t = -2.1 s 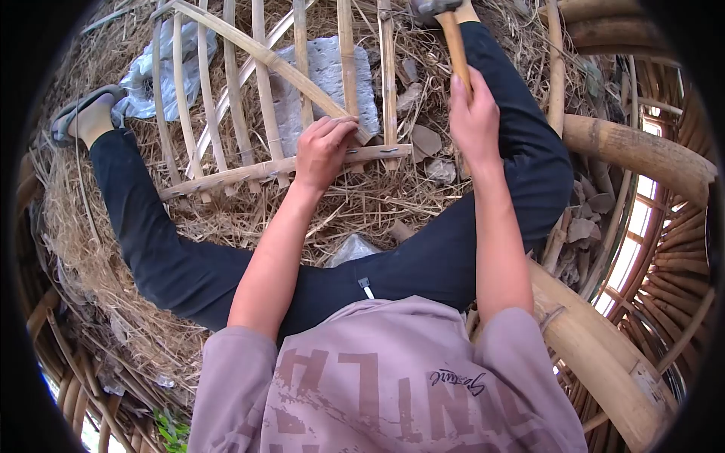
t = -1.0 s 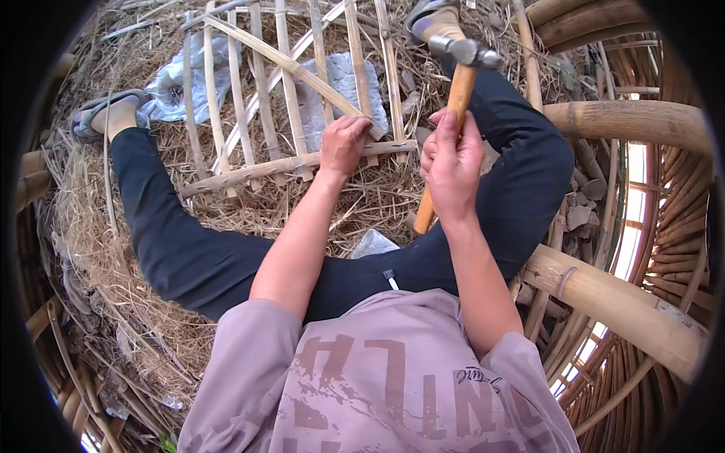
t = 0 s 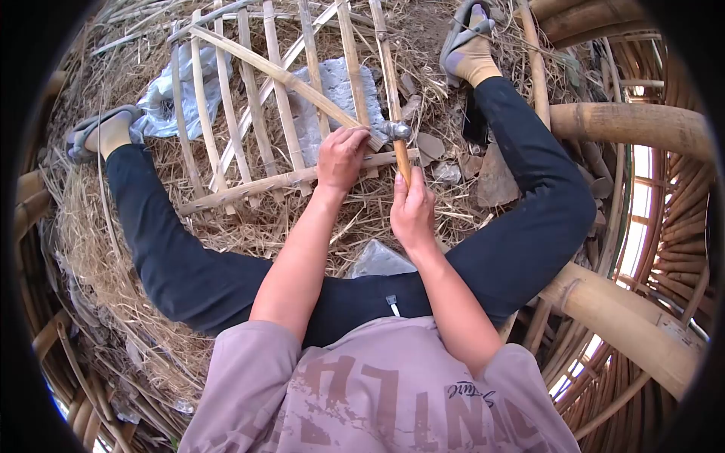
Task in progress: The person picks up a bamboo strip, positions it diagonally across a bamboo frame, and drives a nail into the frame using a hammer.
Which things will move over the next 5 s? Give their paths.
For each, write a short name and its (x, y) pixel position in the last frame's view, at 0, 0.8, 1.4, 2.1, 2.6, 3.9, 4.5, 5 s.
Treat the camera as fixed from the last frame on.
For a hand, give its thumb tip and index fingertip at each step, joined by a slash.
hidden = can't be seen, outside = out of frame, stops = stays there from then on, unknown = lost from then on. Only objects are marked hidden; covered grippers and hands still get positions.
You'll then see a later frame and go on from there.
flat bamboo strip: (289, 79) (292, 81) (295, 83) (299, 85) (298, 86) (306, 91) (313, 95) (319, 100)
right hand: (398, 174)/(403, 177) (393, 181)/(401, 179) (389, 182)/(398, 180) (386, 183)/(395, 182) (398, 173)/(404, 178) (390, 184)/(398, 182) stops

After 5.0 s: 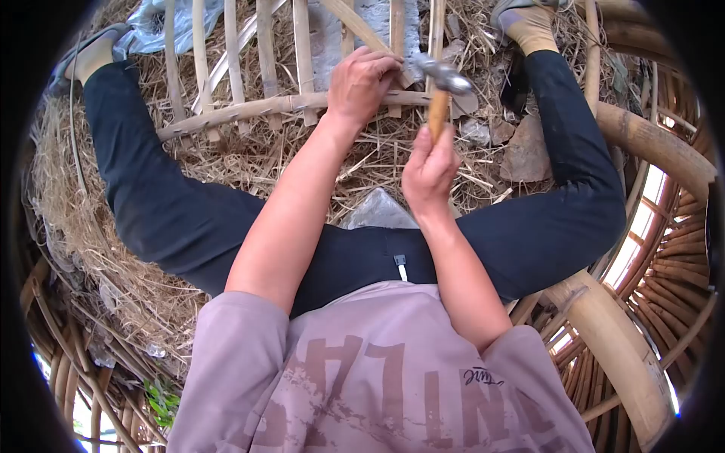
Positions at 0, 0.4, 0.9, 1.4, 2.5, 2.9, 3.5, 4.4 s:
ball-peen hammer with wooden handle: (437, 111) (449, 113) (446, 97) (456, 76) (437, 70) stops
flat bamboo strip: (348, 16) (356, 25) (343, 12) (332, 5) outside stops
left hand: (396, 70)/(398, 63) (398, 71)/(399, 65) (399, 71)/(399, 66) (399, 71)/(399, 64) (396, 68)/(404, 54) (385, 72)/(394, 65) (391, 70)/(400, 65) (379, 64)/(401, 43)
right hand: (419, 126)/(423, 129) (429, 125)/(436, 128) (418, 96)/(436, 107) (408, 79)/(454, 89) (407, 77)/(425, 76) stops

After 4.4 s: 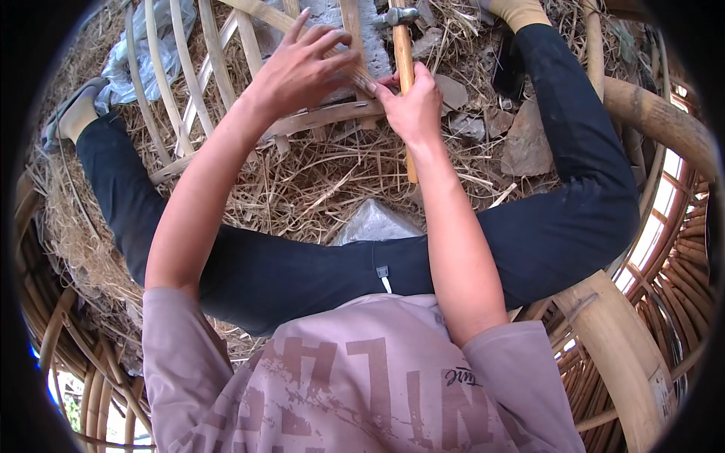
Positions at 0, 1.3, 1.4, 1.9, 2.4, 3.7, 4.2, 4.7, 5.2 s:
ball-peen hammer with wooden handle: (404, 68) (407, 68) (406, 67) (406, 68) (405, 67) (444, 112) (402, 131) (404, 132) (410, 137)
flat bamboo strip: (274, 18) (256, 14) (255, 13) (256, 14) (255, 14) hidden (275, 21) hidden hidden
left hand: (341, 76)/(358, 50) (340, 55)/(330, 44) (339, 56)/(329, 45) (339, 56)/(331, 46) (342, 58)/(343, 32) unknown
right hand: (372, 84)/(393, 79) (373, 86)/(395, 78) (373, 86)/(395, 79) (373, 87)/(394, 79) (371, 86)/(394, 81) (418, 126)/(418, 134) (389, 150)/(397, 149) (388, 149)/(395, 149) (389, 152)/(396, 143)

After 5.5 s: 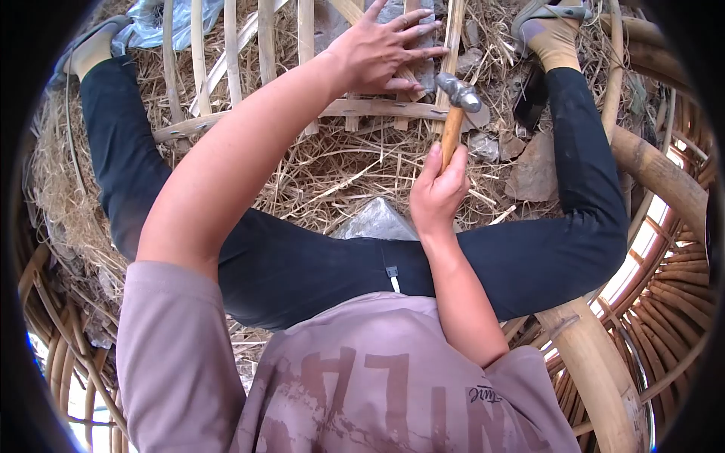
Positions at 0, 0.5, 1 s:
ball-peen hammer with wooden handle: (451, 131) (474, 25) (469, 5)
right hand: (434, 144)/(438, 149) (458, 14)/(458, 17) outside

